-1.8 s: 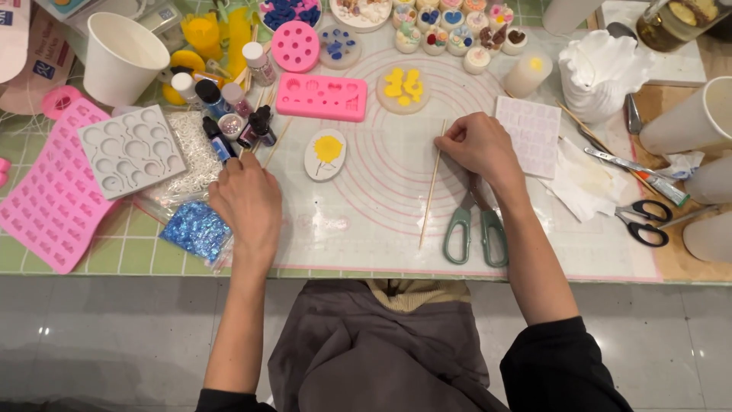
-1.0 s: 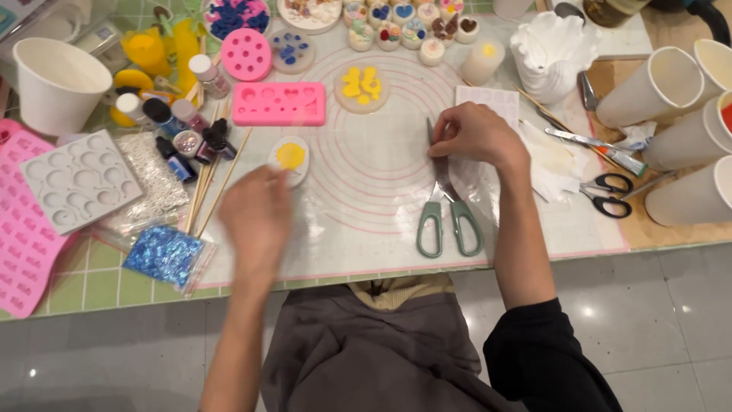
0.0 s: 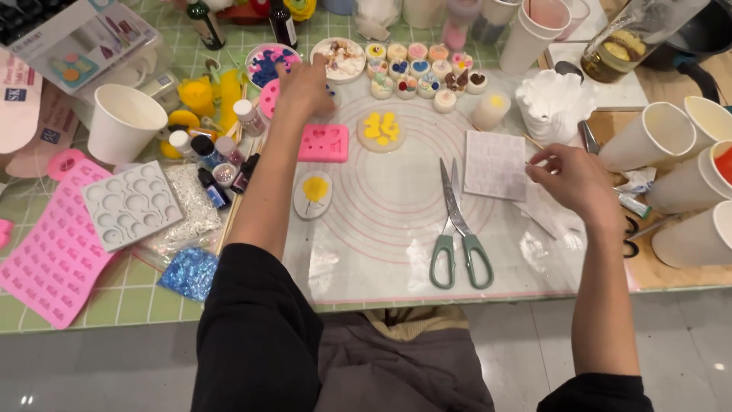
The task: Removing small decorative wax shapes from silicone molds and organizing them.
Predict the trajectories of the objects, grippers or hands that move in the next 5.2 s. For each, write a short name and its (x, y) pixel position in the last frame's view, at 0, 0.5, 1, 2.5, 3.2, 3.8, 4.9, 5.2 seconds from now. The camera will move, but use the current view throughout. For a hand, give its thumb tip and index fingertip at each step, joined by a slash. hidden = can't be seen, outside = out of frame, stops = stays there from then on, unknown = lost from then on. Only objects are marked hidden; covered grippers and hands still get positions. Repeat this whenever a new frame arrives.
round translucent silicone mold with blue wax: (325, 88) (332, 73) (411, 138) (406, 151) (401, 156) (406, 152) stops
left hand: (325, 107)/(316, 61) (341, 101)/(320, 40) (407, 136)/(394, 98) (406, 130)/(404, 119) (401, 141)/(398, 128) (360, 111)/(370, 101) (397, 140)/(393, 129) (401, 135)/(394, 119)
right hand: (529, 173)/(535, 165) (418, 134)/(415, 130) (436, 112)/(407, 121) (429, 128)/(410, 135) (414, 136)/(403, 144) (431, 126)/(417, 135) (426, 132)/(407, 133) (425, 129)/(408, 125)

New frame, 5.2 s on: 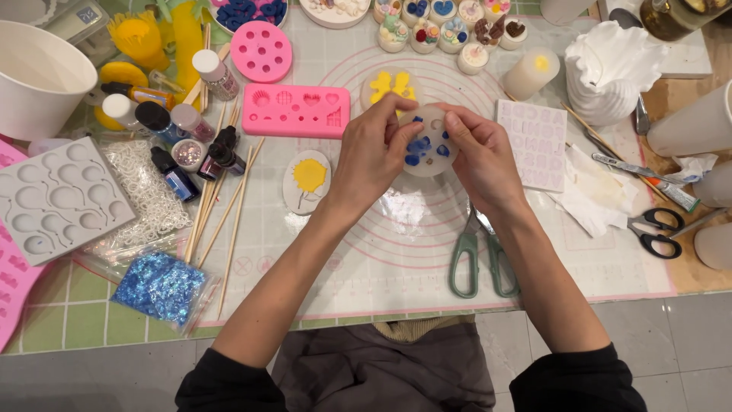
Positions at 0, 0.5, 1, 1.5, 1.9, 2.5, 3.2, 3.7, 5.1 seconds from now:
round translucent silicone mold with blue wax: (426, 143) (441, 152) (441, 153) (432, 148) (438, 144) (442, 144) (428, 160) (414, 137) (412, 142)
small blue wax shapes: hidden hidden hidden hidden (410, 114) (402, 125) (380, 131) hidden hidden
left hand: (420, 124)/(412, 101) (436, 135)/(427, 122) (430, 127)/(414, 123) (416, 122)/(414, 108) (410, 115)/(424, 113) (422, 137)/(422, 118) (420, 127)/(418, 126) (404, 102)/(406, 92) (408, 115)/(405, 112)
right hand: (451, 116)/(429, 107) (461, 119)/(456, 98) (457, 119)/(459, 95) (452, 121)/(457, 98) (463, 115)/(462, 98) (469, 115)/(466, 97) (451, 122)/(431, 119) (444, 126)/(428, 126) (432, 131)/(419, 123)

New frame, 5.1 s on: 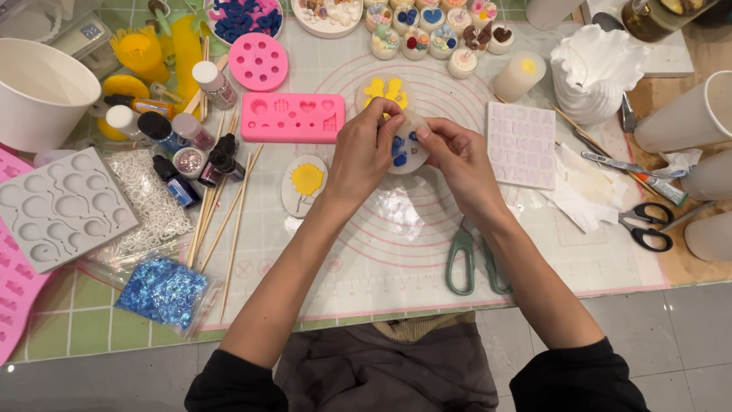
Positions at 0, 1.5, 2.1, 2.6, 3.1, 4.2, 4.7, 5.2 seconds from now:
round translucent silicone mold with blue wax: (404, 143) (413, 142) (435, 113) (427, 113) (399, 152) (405, 149) (404, 148) (400, 145)
small blue wax shapes: hidden hidden hidden hidden (357, 127) hidden hidden (387, 145)
left hand: (399, 117)/(396, 115) (403, 126)/(401, 122) (319, 163)/(323, 146) (356, 142)/(351, 133) (364, 95)/(378, 105) (408, 147)/(404, 128) (413, 141)/(406, 132) (406, 145)/(382, 130)
right hand: (423, 132)/(410, 125) (438, 127)/(422, 132) (470, 105)/(451, 104) (463, 114)/(441, 108) (430, 138)/(416, 139) (420, 149)/(436, 100) (417, 144)/(443, 106) (406, 153)/(428, 115)

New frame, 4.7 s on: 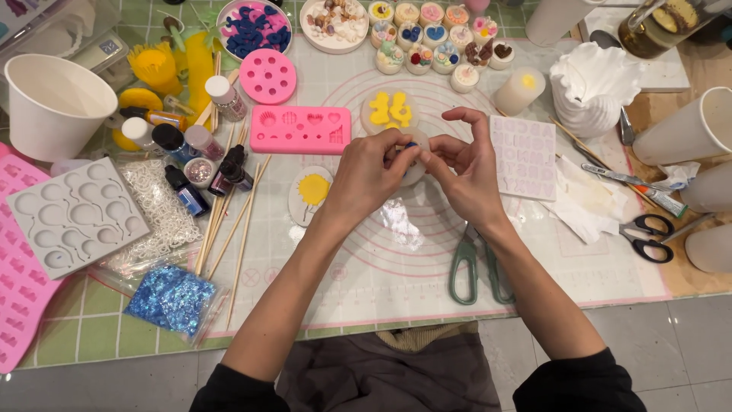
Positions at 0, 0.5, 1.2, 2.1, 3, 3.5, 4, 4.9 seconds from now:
round translucent silicone mold with blue wax: (408, 158) (404, 155) (426, 130) (428, 123) (431, 132) (424, 131) (449, 111) (562, 193)
small blue wax shapes: hidden (391, 155) (379, 141) (367, 141) (376, 150) (393, 130) hidden hidden
left hand: (416, 151)/(410, 143) (409, 155)/(386, 141) (379, 129)/(408, 127) (402, 121)/(398, 117) (408, 136)/(406, 132) (387, 123)/(392, 129) (636, 158)/(618, 147) outside
right hand: (420, 154)/(445, 118) (410, 163)/(431, 126) (450, 130)/(456, 108) (440, 147)/(428, 124) (431, 155)/(422, 130) (430, 151)/(418, 131) (472, 131)/(457, 116) (582, 226)/(566, 204)

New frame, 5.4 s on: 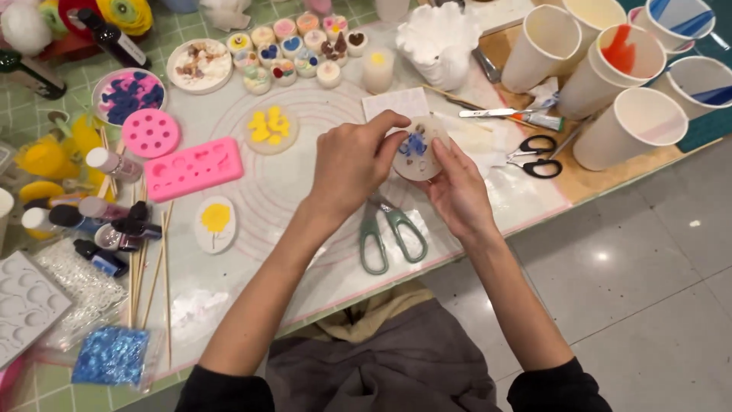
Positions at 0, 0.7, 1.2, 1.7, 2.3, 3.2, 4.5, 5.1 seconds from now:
round translucent silicone mold with blue wax: (419, 150) (407, 159) (408, 160) (401, 163) (397, 166) (389, 169) stops
left hand: (405, 135)/(405, 125) (408, 147)/(403, 138) (402, 141)/(391, 140) (357, 124)/(373, 132) (351, 127)/(365, 136) (363, 136)/(377, 141) (384, 157)/(381, 148) (380, 145)/(373, 146)
right hand: (442, 141)/(419, 130) (424, 154)/(411, 135) (418, 154)/(404, 138) (418, 155)/(402, 151) (415, 159)/(400, 156) (405, 161)/(389, 159) stops

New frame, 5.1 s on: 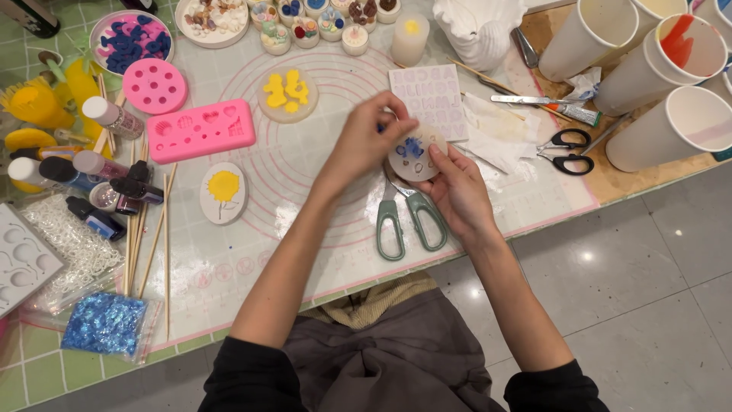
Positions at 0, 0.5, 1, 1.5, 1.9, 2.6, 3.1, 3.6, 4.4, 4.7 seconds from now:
round translucent silicone mold with blue wax: (416, 153) (423, 145) (437, 143) (438, 144) (434, 145) (433, 145) (432, 142) (433, 142) (428, 141) (421, 143)
small blue wax bits: (381, 128) (358, 134) hidden hidden hidden hidden (384, 145) hidden hidden hidden
left hand: (413, 122)/(405, 122) (363, 88)/(370, 120) (416, 146)/(414, 128) (418, 133)/(416, 133) (419, 138)/(413, 140) (405, 131)/(405, 130) (400, 114)/(406, 118) (389, 106)/(400, 133) (409, 128)/(408, 133) (407, 124)/(413, 134)
right hand: (436, 146)/(415, 141) (445, 141)/(422, 138) (456, 141)/(436, 131) (457, 143)/(440, 131) (452, 144)/(435, 130) (448, 143)/(430, 134) (452, 143)/(435, 134) (452, 143)/(436, 135) (428, 139)/(438, 115) (416, 144)/(419, 121)

